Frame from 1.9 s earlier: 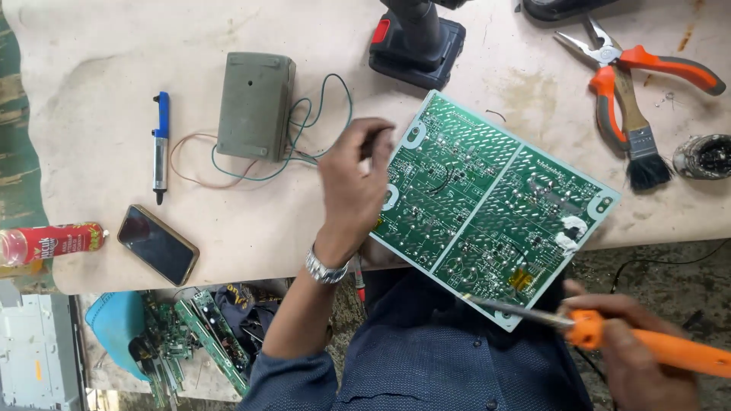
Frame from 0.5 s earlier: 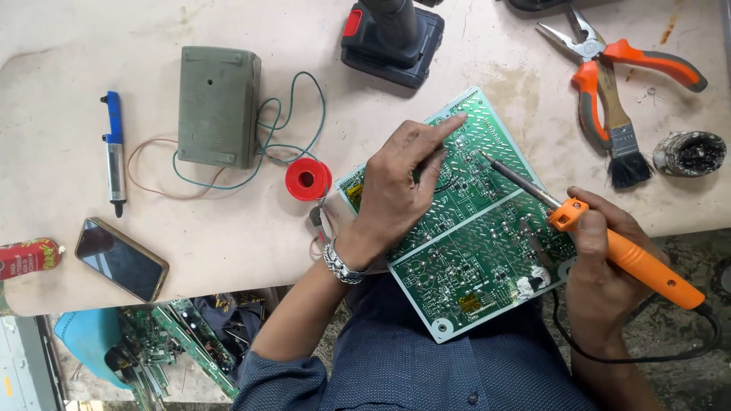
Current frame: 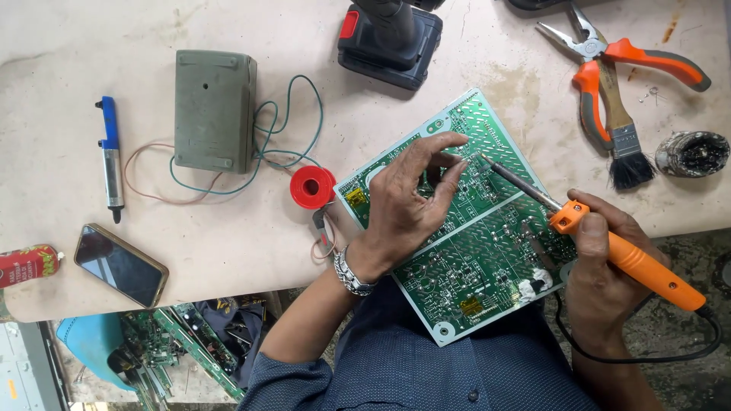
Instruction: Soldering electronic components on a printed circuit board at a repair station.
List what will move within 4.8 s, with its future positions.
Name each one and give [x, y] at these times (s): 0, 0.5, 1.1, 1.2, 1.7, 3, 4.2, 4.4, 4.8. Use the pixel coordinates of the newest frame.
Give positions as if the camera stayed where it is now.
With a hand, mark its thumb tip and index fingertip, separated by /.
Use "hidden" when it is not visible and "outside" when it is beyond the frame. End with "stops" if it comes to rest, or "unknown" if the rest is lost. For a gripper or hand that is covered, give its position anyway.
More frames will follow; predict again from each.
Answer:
orange soldering iron: [588, 228] [587, 231] [581, 231] [581, 231] [579, 233] [576, 237] stops
right hand: [593, 215]/[578, 196] [592, 216]/[577, 196] [586, 214]/[569, 200] [585, 214]/[569, 201] [581, 218]/[568, 201] [577, 224]/[566, 205] [576, 228]/[564, 208] stops

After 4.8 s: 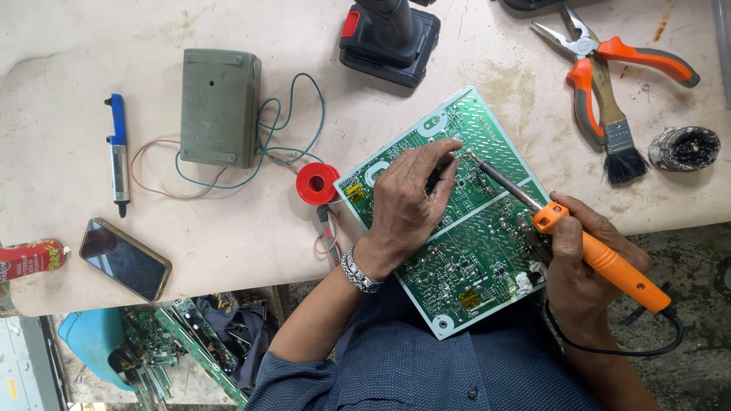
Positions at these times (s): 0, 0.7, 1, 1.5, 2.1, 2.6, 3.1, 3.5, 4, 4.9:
green printed circuit board: [457, 210] [457, 210] [457, 210] [457, 210] [457, 210] [457, 210] [458, 224] [459, 229] [469, 217] [473, 205]
orange soldering iron: [567, 229] [566, 230] [563, 228] [563, 229] [565, 230] [566, 231] [603, 293] [602, 280] [628, 190] [640, 257]
thin piece of solder wire: [461, 154] [461, 154] [461, 154] [461, 155] [462, 157] [462, 157] [424, 215] [396, 257] [364, 304] [368, 312]
left hand: [458, 162]/[458, 143] [458, 163]/[458, 145] [457, 163]/[457, 143] [459, 163]/[460, 144] [459, 165]/[458, 146] [458, 165]/[457, 144] [363, 188]/[362, 167] [360, 212]/[353, 187] [364, 243]/[350, 224] [377, 262]/[363, 238]
right hand: [569, 219]/[558, 198] [569, 221]/[559, 200] [567, 218]/[556, 200] [568, 217]/[556, 199] [569, 218]/[559, 199] [573, 223]/[564, 203] [624, 310]/[611, 266] [623, 291]/[610, 255] [641, 187]/[629, 162] [673, 262]/[643, 222]

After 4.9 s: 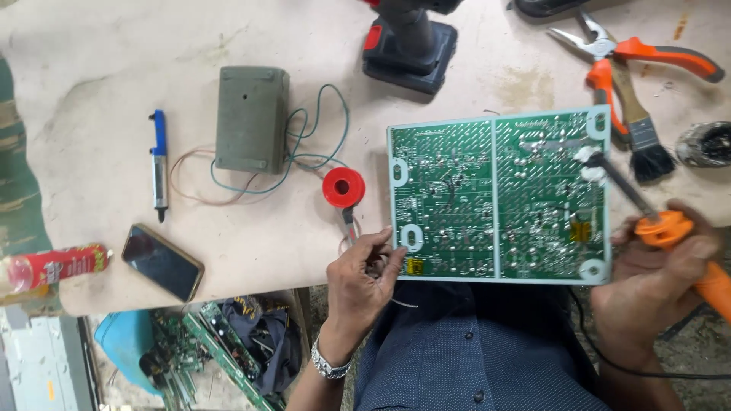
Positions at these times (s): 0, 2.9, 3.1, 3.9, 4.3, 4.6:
green printed circuit board: [498, 198] [537, 183] [537, 183] [518, 176] [522, 187] [523, 183]
orange soldering iron: [674, 242] hidden [716, 295] [554, 255] [652, 299] [627, 271]
thin piece of solder wire: [396, 301] [395, 227] [404, 228] hidden hidden hidden
left hand: [405, 252]/[390, 230] [402, 219]/[385, 196] [406, 223]/[394, 200] [397, 196]/[393, 181] [430, 269]/[428, 258] [485, 302]/[456, 254]

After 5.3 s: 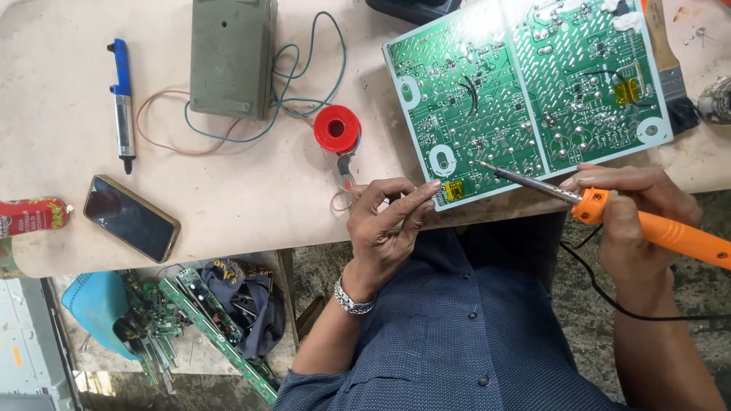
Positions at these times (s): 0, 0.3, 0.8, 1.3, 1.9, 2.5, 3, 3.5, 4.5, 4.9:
orange soldering iron: [611, 213] [600, 206] [595, 200] [591, 200] [586, 200] [613, 198] [609, 199] [608, 199] [574, 196] [572, 198]
thin piece of solder wire: hidden hidden [442, 183] [440, 182] [441, 183] [448, 181] [463, 175] [465, 174] [430, 182] [432, 182]
left hand: [426, 197]/[430, 185] [431, 193]/[429, 182] [434, 192]/[432, 184] [434, 191]/[430, 184] [435, 190]/[432, 182] [440, 188]/[439, 181] [458, 183]/[456, 176] [460, 181]/[457, 174] [425, 189]/[421, 183] [427, 191]/[423, 183]
right hand: [612, 193]/[590, 182] [593, 182]/[574, 178] [588, 174]/[565, 177] [583, 176]/[563, 175] [576, 176]/[557, 174] [614, 170]/[587, 173] [607, 170]/[581, 176] [602, 170]/[581, 175] [566, 173]/[543, 173] [559, 174]/[540, 173]

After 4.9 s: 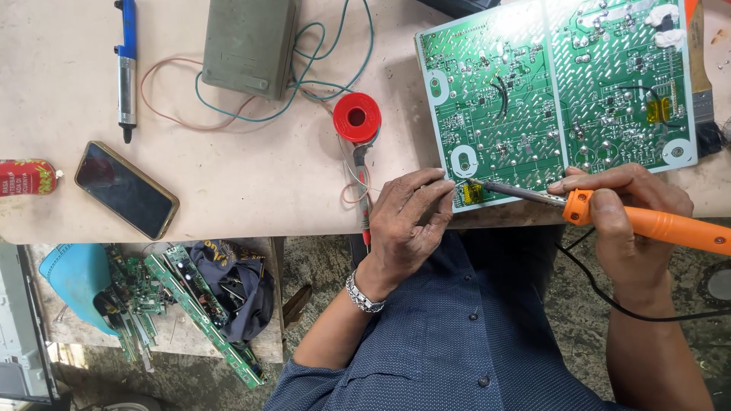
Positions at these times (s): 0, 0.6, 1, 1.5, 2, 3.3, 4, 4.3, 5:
orange soldering iron: [602, 212] [601, 212] [602, 212] [596, 214] [588, 215] [578, 211] stops
thin piece of solder wire: [458, 183] [460, 182] [461, 181] [453, 185] [450, 183] [436, 172] [431, 168] [432, 167] [437, 171]
left hand: [451, 191]/[450, 183] [453, 189]/[452, 182] [455, 190]/[453, 181] [445, 193]/[443, 184] [446, 192]/[444, 184] [425, 176]/[427, 170] [422, 175]/[421, 167] [422, 174]/[421, 166] [429, 175]/[430, 168]
right hand: [592, 187]/[570, 184] [594, 187]/[571, 184] [595, 186]/[571, 185] [591, 187]/[566, 188] [583, 190]/[559, 188] [573, 187]/[554, 185] stops

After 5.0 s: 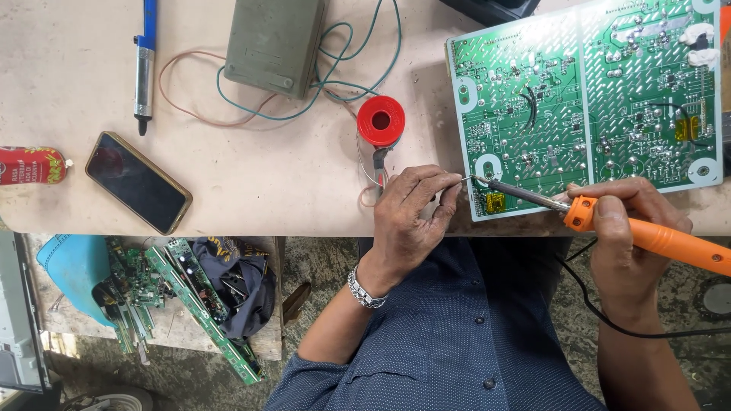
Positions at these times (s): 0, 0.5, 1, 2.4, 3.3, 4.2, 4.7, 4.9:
orange soldering iron: [603, 223] [610, 221] [601, 221] [598, 218] [610, 225] [605, 222] [608, 222] [616, 211]
thin piece of solder wire: [464, 179] [465, 177] [464, 178] [465, 168] [468, 180] [472, 178] [453, 165] [459, 145]
left hand: [454, 183]/[458, 176] [454, 182]/[457, 174] [455, 183]/[456, 176] [456, 175]/[458, 167] [459, 189]/[460, 178] [463, 188]/[464, 177] [442, 173]/[444, 164] [447, 152]/[452, 143]
right hand: [604, 198]/[580, 198] [609, 199]/[587, 195] [602, 198]/[582, 195] [603, 196]/[578, 195] [609, 199]/[588, 197] [606, 198]/[582, 197] [607, 196]/[584, 197] [624, 189]/[602, 186]

